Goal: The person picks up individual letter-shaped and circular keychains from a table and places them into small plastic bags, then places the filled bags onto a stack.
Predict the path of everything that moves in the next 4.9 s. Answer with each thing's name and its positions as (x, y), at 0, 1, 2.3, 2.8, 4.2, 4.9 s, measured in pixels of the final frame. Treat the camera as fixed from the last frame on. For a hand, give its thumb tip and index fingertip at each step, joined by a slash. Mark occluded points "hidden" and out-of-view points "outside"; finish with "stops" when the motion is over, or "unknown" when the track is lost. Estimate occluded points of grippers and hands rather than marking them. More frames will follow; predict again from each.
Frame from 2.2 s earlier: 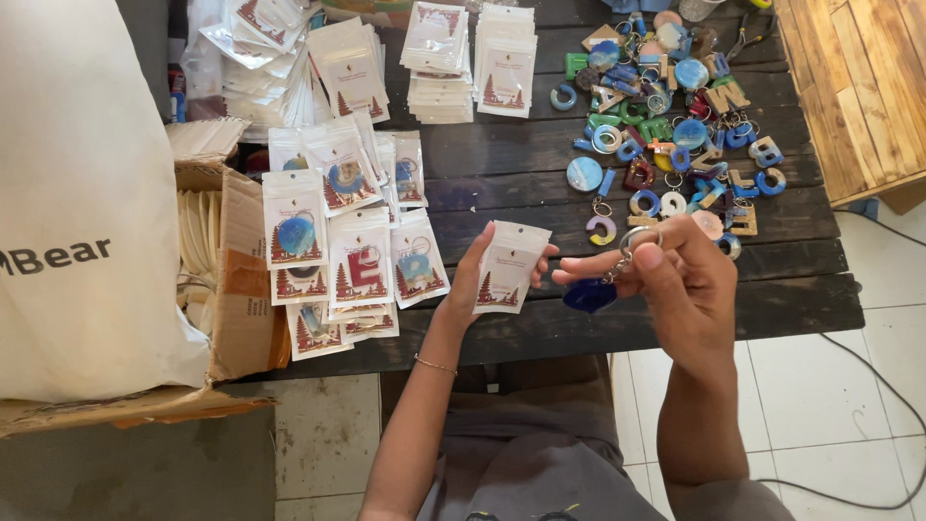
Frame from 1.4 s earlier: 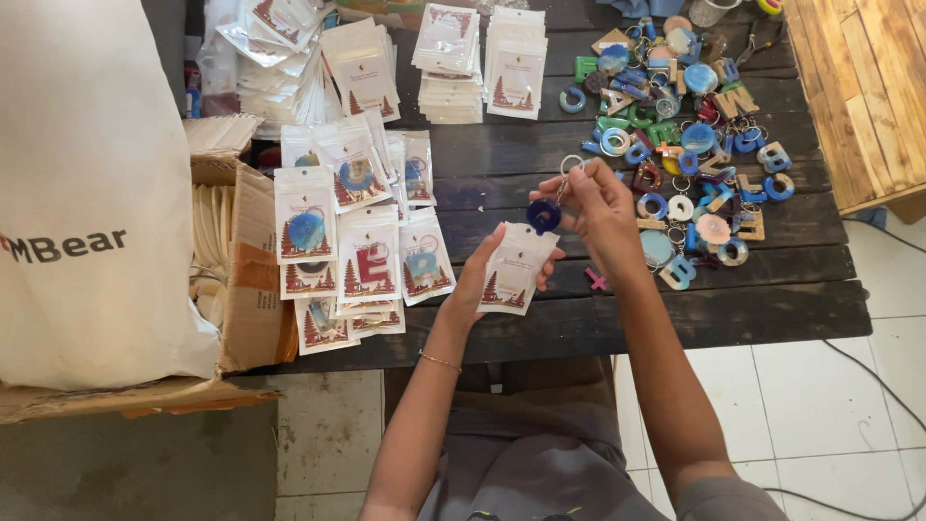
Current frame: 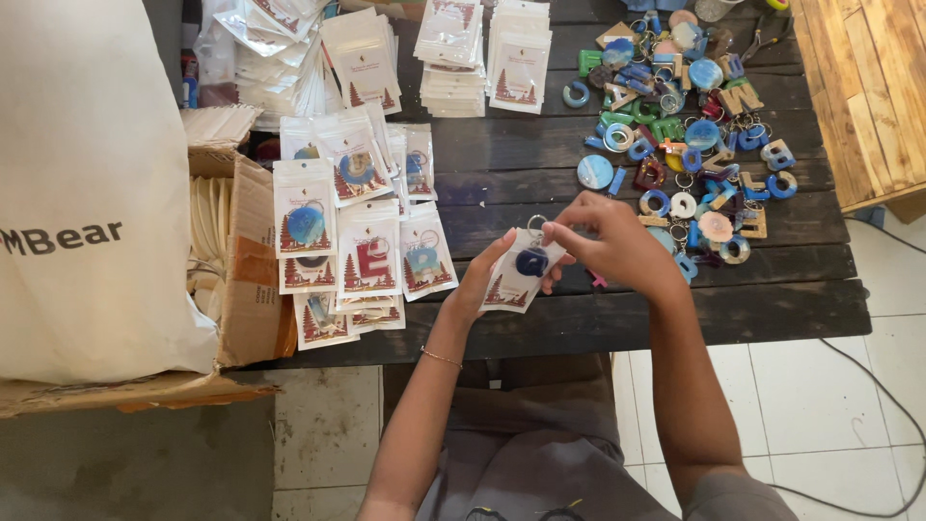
dark blue round keychain: (531, 262) (517, 275) (530, 280) (533, 276) (545, 208) (347, 213)
small printed plastic bag: (519, 272) (516, 272) (533, 261) (539, 259) (546, 190) (345, 198)
left hand: (509, 230)/(558, 253) (505, 226)/(555, 240) (521, 225)/(559, 241) (528, 227)/(526, 224) (503, 239)/(520, 218) (509, 239)/(528, 222)
right hand: (549, 231)/(549, 235) (554, 253)/(540, 263) (538, 242)/(537, 224) (538, 236)/(544, 203) (552, 189)/(550, 182) (372, 177)/(388, 169)

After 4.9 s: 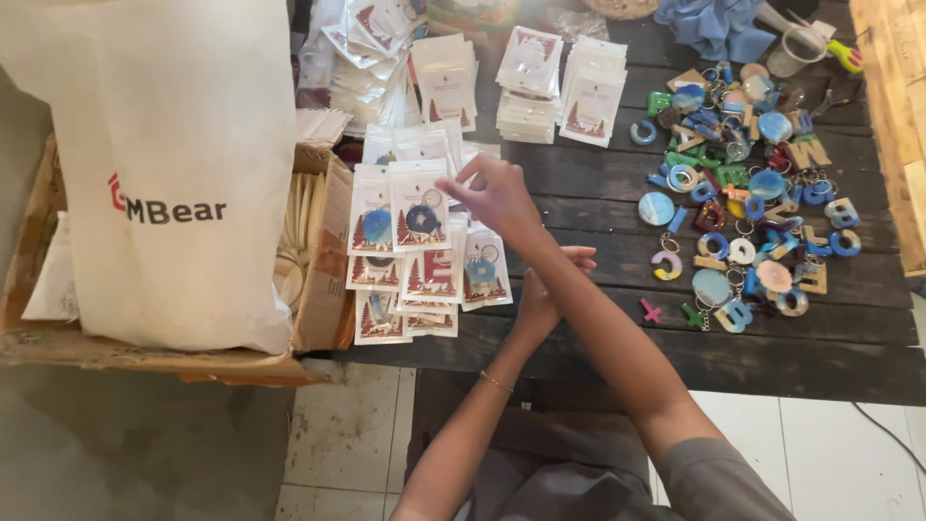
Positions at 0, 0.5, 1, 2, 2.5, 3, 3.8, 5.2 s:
small printed plastic bag: (590, 107) (590, 107) (587, 185) (570, 287) (570, 289) (568, 292) (573, 288) (561, 278)
left hand: (569, 262)/(589, 248) (570, 276)/(599, 257) (553, 241)/(574, 229) (556, 246)/(603, 260) (561, 244)/(605, 265) (558, 254)/(600, 275) (558, 249)/(597, 259) (543, 237)/(599, 257)
right hand: (447, 188)/(461, 182) (589, 154)/(588, 132) (611, 218)/(610, 220) (597, 256)/(594, 249) (597, 253)/(601, 252) (595, 282)/(593, 277) (581, 281)/(583, 273) (725, 234)/(742, 216)

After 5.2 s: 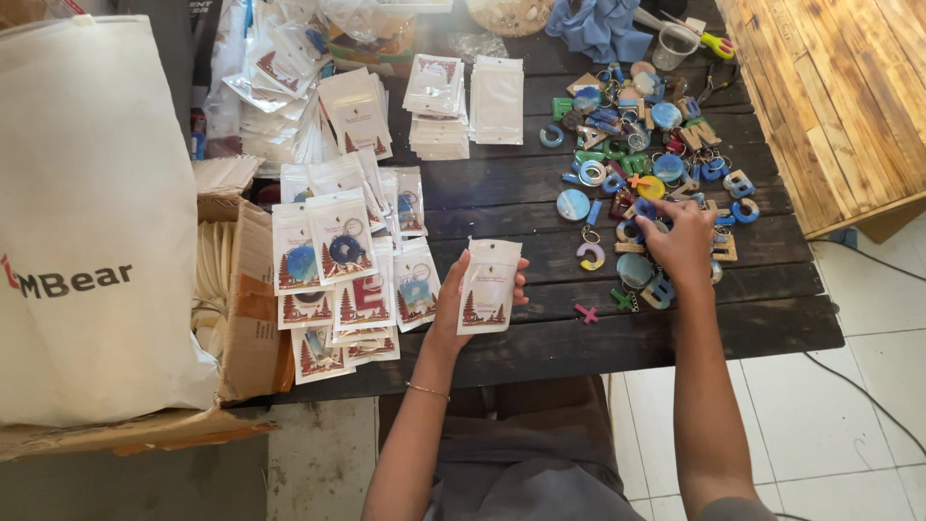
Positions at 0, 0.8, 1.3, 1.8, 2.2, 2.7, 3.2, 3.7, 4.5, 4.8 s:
small printed plastic bag: (488, 287) (488, 284) (488, 284) (488, 284) (488, 282) (497, 280) (496, 283) (499, 285) (502, 299) (502, 298)
dark red letter keychain: (624, 204) (628, 204) (629, 187) (605, 225) stops
blue and wood letter keychain: hidden hidden hidden hidden (631, 228) (608, 210) (554, 247) (547, 220) (513, 254) (513, 256)
left hand: (465, 250)/(523, 260) (464, 248)/(525, 258) (460, 244)/(524, 254) (460, 244)/(524, 254) (459, 244)/(523, 253) (470, 245)/(532, 257) (470, 247)/(533, 258) (472, 246)/(534, 263) (491, 264)/(542, 283) (490, 266)/(542, 282)
right hand: (639, 221)/(651, 201) (614, 214)/(638, 202) (614, 200)/(636, 168) (623, 196)/(633, 188) (620, 198)/(625, 196) (629, 191)/(630, 189) (550, 230)/(550, 228) (554, 220)/(556, 202) (522, 255)/(522, 233) (525, 262)/(525, 241)

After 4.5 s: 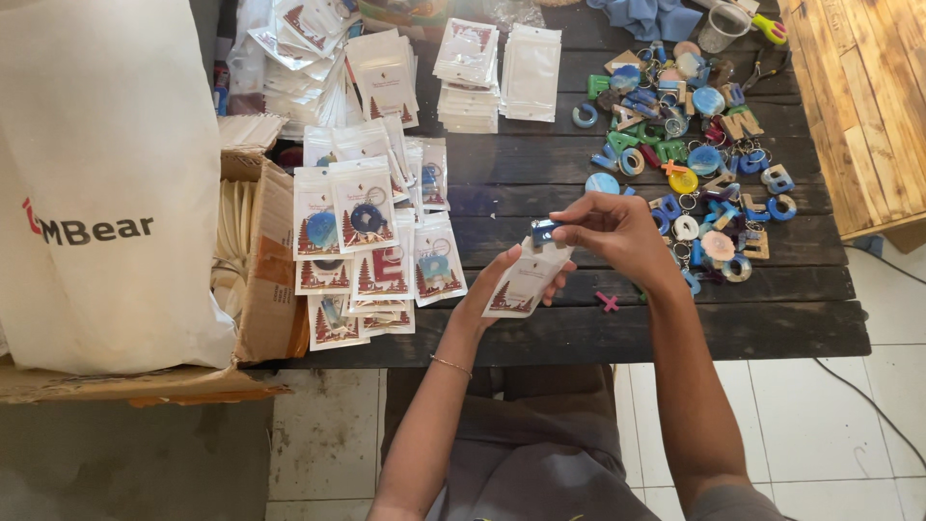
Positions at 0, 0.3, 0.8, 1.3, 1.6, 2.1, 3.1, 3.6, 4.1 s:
small printed plastic bag: (524, 279) (523, 279) (522, 281) (520, 284) (520, 279) (524, 280) (553, 268) (504, 181) (326, 183)
blue and wood letter keychain: (543, 233) (542, 235) (538, 243) (542, 255) (526, 279) (519, 298) (549, 284) (503, 199) (328, 196)
left hand: (516, 243)/(566, 266) (514, 244)/(565, 265) (512, 243)/(563, 261) (513, 248)/(561, 252) (511, 246)/(559, 250) (516, 243)/(556, 247) (535, 240)/(536, 241) (532, 252)/(544, 233) (539, 255)/(552, 241)
right hand: (552, 235)/(553, 212) (554, 242)/(555, 221) (549, 250)/(551, 235) (552, 251)/(552, 241) (554, 265)/(545, 274) (545, 287)/(536, 284) (572, 248)/(588, 219) (538, 163)/(542, 152) (344, 165)/(358, 161)

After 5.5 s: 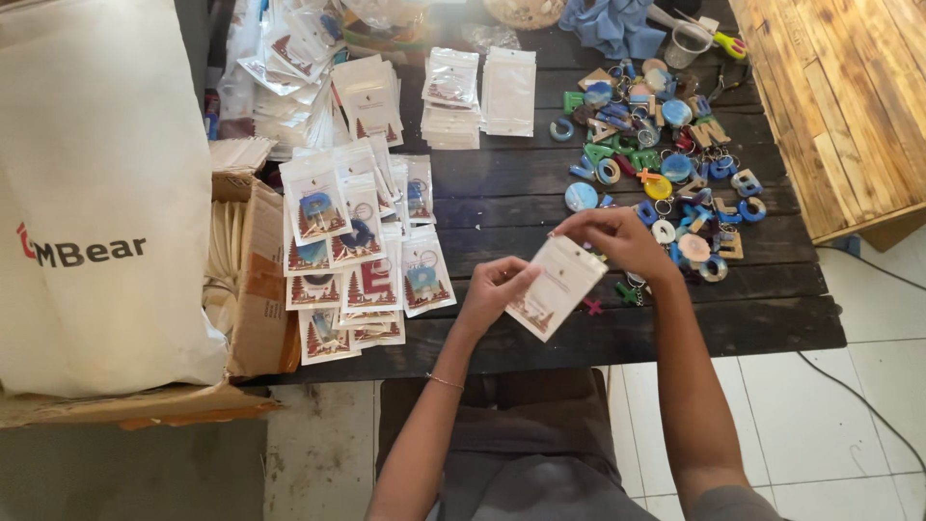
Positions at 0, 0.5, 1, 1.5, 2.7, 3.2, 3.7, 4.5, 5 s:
small printed plastic bag: (554, 287) (539, 277) (514, 292) (510, 295) (515, 292) stops
blue letter keychain: (752, 208) (752, 208) (752, 208) (752, 208) hidden hidden hidden (717, 154) (684, 160)
left hand: (541, 276)/(543, 279) (526, 263)/(525, 275) (505, 251)/(552, 283) (503, 257)/(544, 273) (507, 267)/(551, 272) (508, 265)/(552, 273) (508, 264)/(552, 271) (504, 259)/(553, 269) (502, 257)/(552, 268)
right hand: (568, 239)/(558, 239) (560, 248)/(561, 238) (542, 263)/(543, 263) (530, 271)/(529, 265) (745, 183)/(742, 168) (704, 186)/(723, 159) (649, 198)/(667, 167) (735, 154)/(703, 161) (707, 153)/(676, 161)

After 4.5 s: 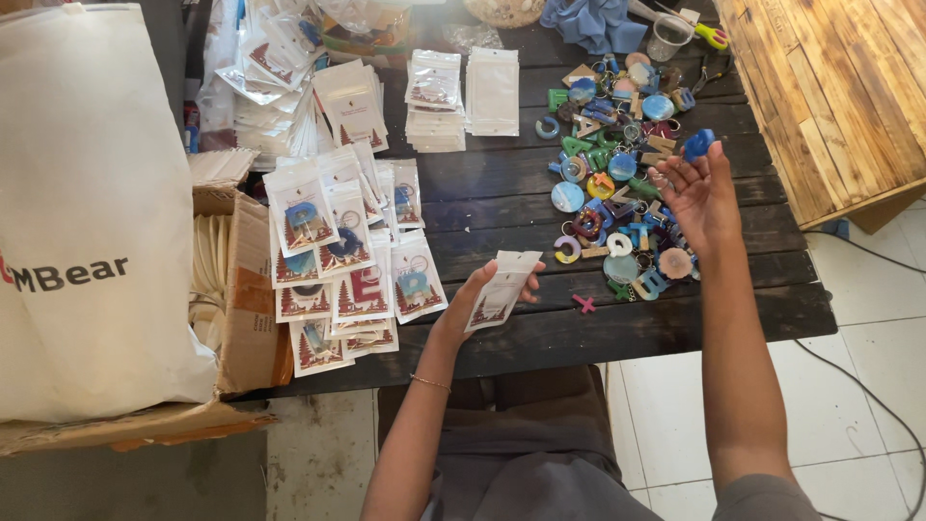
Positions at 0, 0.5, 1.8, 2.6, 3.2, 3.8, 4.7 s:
blue letter keychain: (697, 145) (664, 152) (706, 157) (686, 154) (660, 165) (660, 209) (654, 212)
left hand: (489, 260)/(540, 267) (487, 258)/(538, 266) (489, 259)/(540, 268) (485, 247)/(537, 254) (627, 210)/(616, 192) (604, 188)/(601, 184) (587, 180)/(587, 177)
right hand: (715, 144)/(684, 153) (686, 144)/(657, 154) (730, 157)/(684, 159) (711, 159)/(665, 154) (674, 168)/(645, 163) (622, 199)/(647, 176) (616, 206)/(624, 189)

